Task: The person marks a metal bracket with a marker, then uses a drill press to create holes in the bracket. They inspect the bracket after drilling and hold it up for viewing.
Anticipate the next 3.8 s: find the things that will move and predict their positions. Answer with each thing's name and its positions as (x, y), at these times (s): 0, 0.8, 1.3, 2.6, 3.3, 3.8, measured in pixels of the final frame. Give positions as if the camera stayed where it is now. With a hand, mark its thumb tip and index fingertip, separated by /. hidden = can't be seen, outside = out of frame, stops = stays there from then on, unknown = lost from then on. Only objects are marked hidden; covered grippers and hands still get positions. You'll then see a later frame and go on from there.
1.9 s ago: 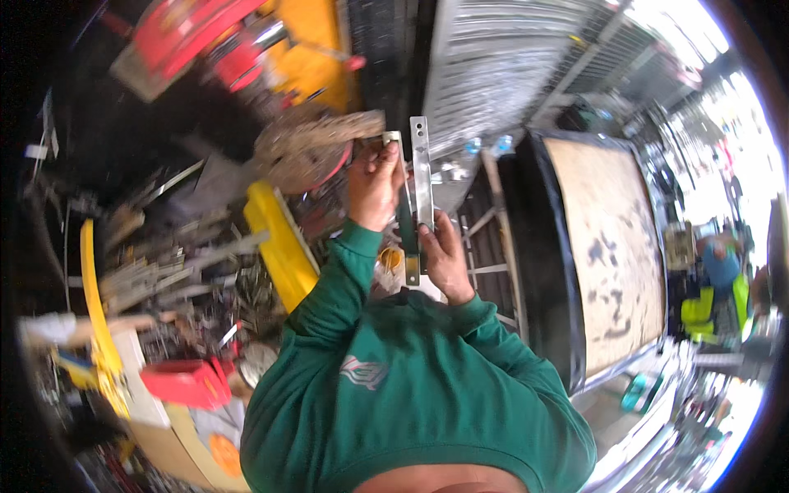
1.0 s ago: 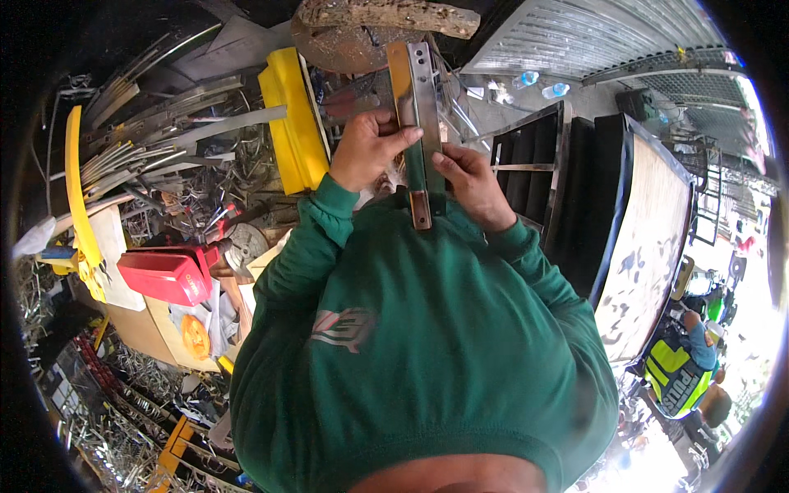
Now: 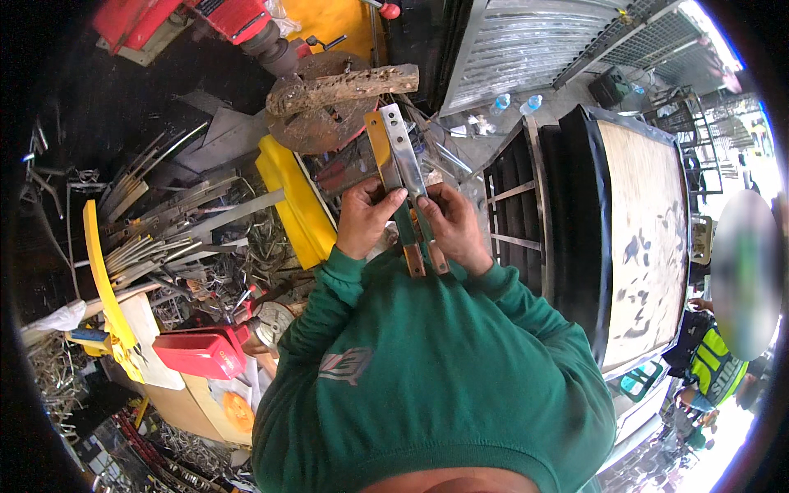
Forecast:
shiny metal bracket with a single hole at each end: (394, 191) (415, 210) (490, 192) (595, 263) (411, 196) (419, 185)
shiny metal bracket with several holes: (414, 185) (427, 211) (498, 201) (603, 270) (434, 192) (441, 182)
left hand: (404, 191)/(406, 187) (422, 204)/(420, 202) (495, 195)/(503, 183) (599, 274)/(598, 264) (422, 189)/(425, 185) (431, 181)/(431, 178)
right hand: (421, 202)/(423, 201) (426, 226)/(427, 218) (700, 306)/(708, 301) (594, 330)/(621, 301) (433, 269)/(427, 258) (440, 261)/(439, 256)

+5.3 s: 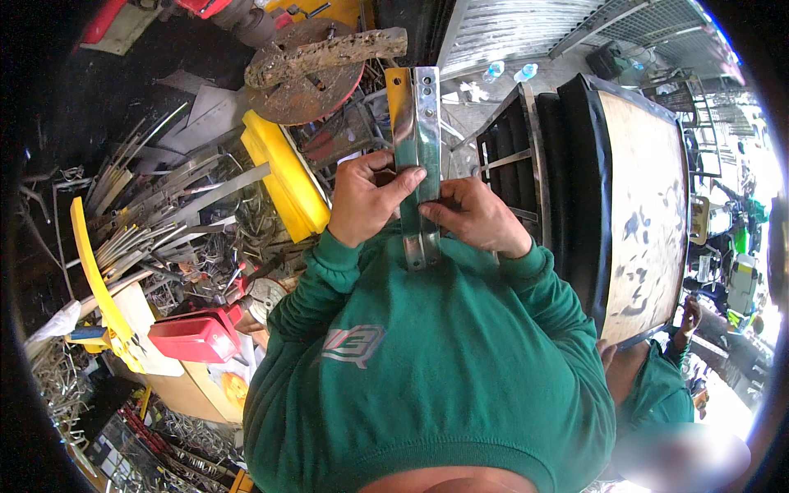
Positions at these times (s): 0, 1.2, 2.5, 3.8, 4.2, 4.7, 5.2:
shiny metal bracket with a single hole at each end: (406, 166) (409, 173) (402, 152) (473, 156) (585, 221) (605, 272) (570, 266)
shiny metal bracket with several holes: (429, 165) (430, 171) (424, 152) (487, 160) (593, 233) (608, 282) (572, 274)
left hand: (419, 171)/(415, 171) (422, 174)/(423, 168) (416, 150)/(416, 147) (482, 163)/(483, 146) (589, 232)/(592, 226) (606, 280)/(610, 270) (578, 268)/(584, 261)
right hand: (426, 211)/(428, 208) (426, 213)/(424, 208) (415, 220)/(405, 210) (476, 313)/(475, 307) (528, 357)/(523, 352) (594, 312)/(604, 299) (589, 332)/(588, 319)

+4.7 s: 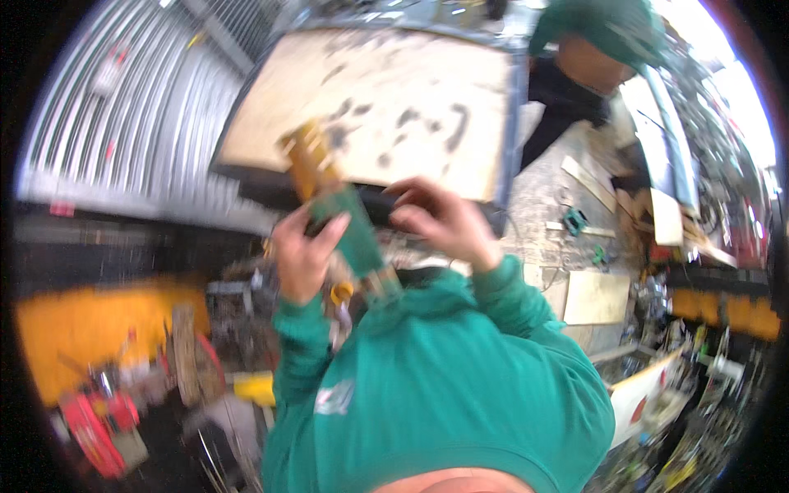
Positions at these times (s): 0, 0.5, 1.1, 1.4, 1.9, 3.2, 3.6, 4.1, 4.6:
shiny metal bracket with a single hole at each end: (333, 217) (333, 250) (370, 249) (450, 221) (528, 199) (566, 217) (568, 220) (561, 217) (575, 213)
shiny metal bracket with several holes: (351, 210) (348, 244) (382, 241) (457, 215) (534, 192) (578, 210) (575, 214) (567, 210) (581, 207)
left hand: (340, 218)/(340, 203) (339, 240)/(337, 227) (369, 242)/(363, 226) (447, 208)/(435, 192) (532, 194)/(522, 186) (577, 221)/(571, 211) (577, 221)/(572, 209) (567, 219)/(563, 213) (582, 214)/(576, 208)
right hand: (405, 219)/(396, 198) (418, 239)/(412, 229) (484, 240)/(472, 228) (568, 200)/(560, 189) (728, 215)/(727, 197) (577, 197)/(576, 202) (574, 205)/(569, 205) (583, 187)/(581, 194) (588, 189)/(581, 189)

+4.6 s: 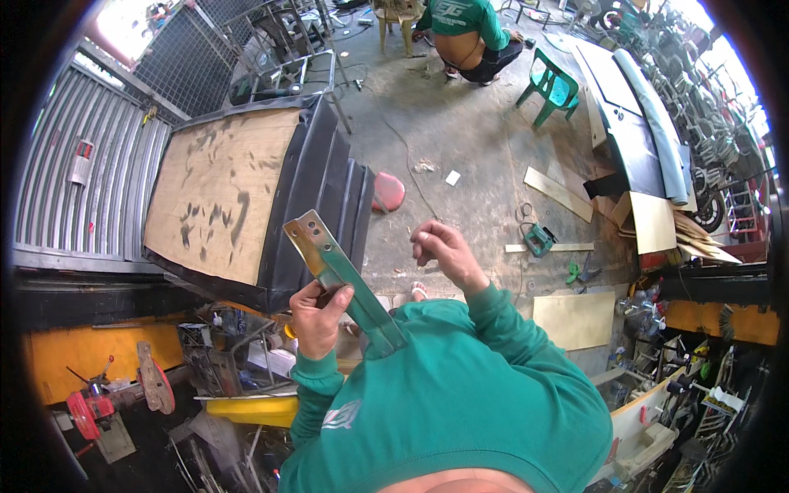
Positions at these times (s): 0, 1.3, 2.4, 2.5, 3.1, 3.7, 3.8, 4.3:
shiny metal bracket with a single hole at each end: (338, 288) (316, 290) (440, 128) (441, 132) (324, 264) (205, 369) (197, 368) (190, 354)
shiny metal bracket with several holes: (353, 279) (325, 278) (447, 126) (448, 130) (330, 250) (207, 352) (199, 351) (189, 342)
white marker pen: hidden hidden (630, 142) (631, 137) (396, 156) (248, 341) (240, 338) (205, 294)
left hand: (349, 289)/(346, 281) (325, 285)/(322, 277) (439, 123)/(438, 116) (439, 126)/(439, 118) (330, 255)/(327, 250) (188, 360)/(187, 350) (183, 360)/(181, 350) (179, 346)/(176, 338)
right hand: (418, 239)/(412, 239) (372, 325)/(371, 318) (621, 132)/(615, 122) (619, 127)/(614, 121) (381, 168)/(378, 157) (252, 365)/(236, 346) (247, 363)/(230, 347) (197, 296)/(202, 297)

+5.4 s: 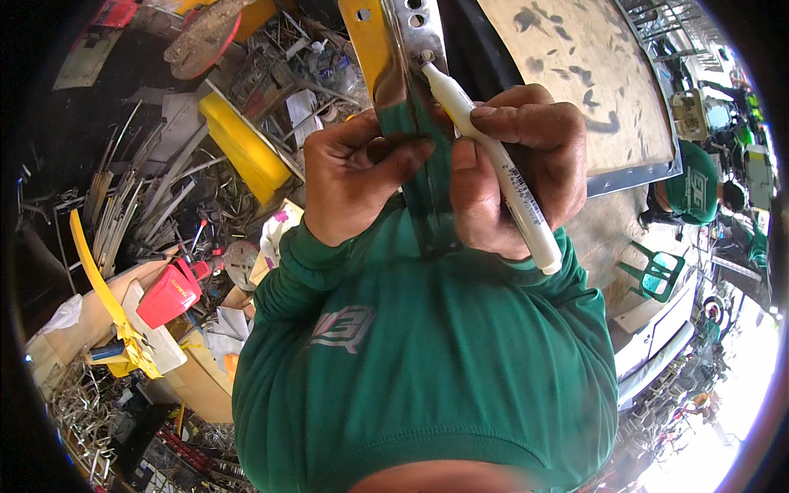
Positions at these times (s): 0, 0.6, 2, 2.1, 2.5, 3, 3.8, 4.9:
shiny metal bracket with a single hole at each end: (394, 111) (398, 129) (402, 129) (401, 129) (403, 130) (405, 127) (421, 91) (366, 61)
shiny metal bracket with several holes: (435, 111) (438, 139) (419, 128) (418, 128) (422, 130) (428, 124) (472, 91) (372, 42)
white marker pen: (496, 163) (486, 187) (469, 164) (472, 164) (472, 162) (478, 157) (538, 104) (650, 99)
left hand: (418, 154)/(423, 115) (423, 169)/(427, 134) (422, 163)/(422, 134) (422, 161)/(422, 134) (425, 163)/(424, 133) (428, 161)/(428, 132) (404, 84)/(425, 70) (377, 52)/(391, 46)
right hand: (474, 143)/(488, 120) (461, 162)/(476, 141) (446, 146)/(455, 122) (448, 148)/(457, 124) (452, 150)/(463, 122) (447, 144)/(463, 111) (527, 131)/(550, 85) (519, 72)/(524, 55)

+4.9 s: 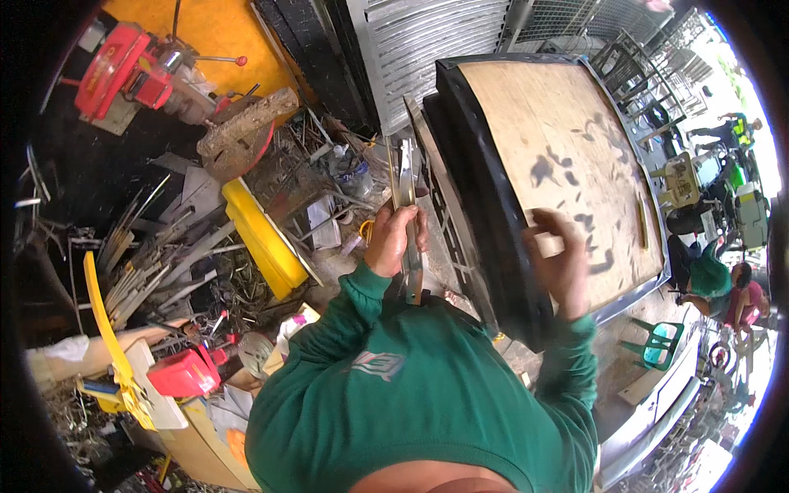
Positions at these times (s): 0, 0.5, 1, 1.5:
shiny metal bracket with a single hole at each end: (398, 216) (452, 140) (606, 211) (471, 92)
shiny metal bracket with several holes: (411, 216) (381, 136) (549, 136) (501, 103)
left hand: (409, 209)/(421, 201) (385, 147)/(408, 132) (517, 163)/(549, 134) (347, 118)/(354, 103)
right hand: (531, 236)/(536, 217) (452, 182)/(444, 184) (569, 232)/(569, 218) (443, 145)/(444, 128)

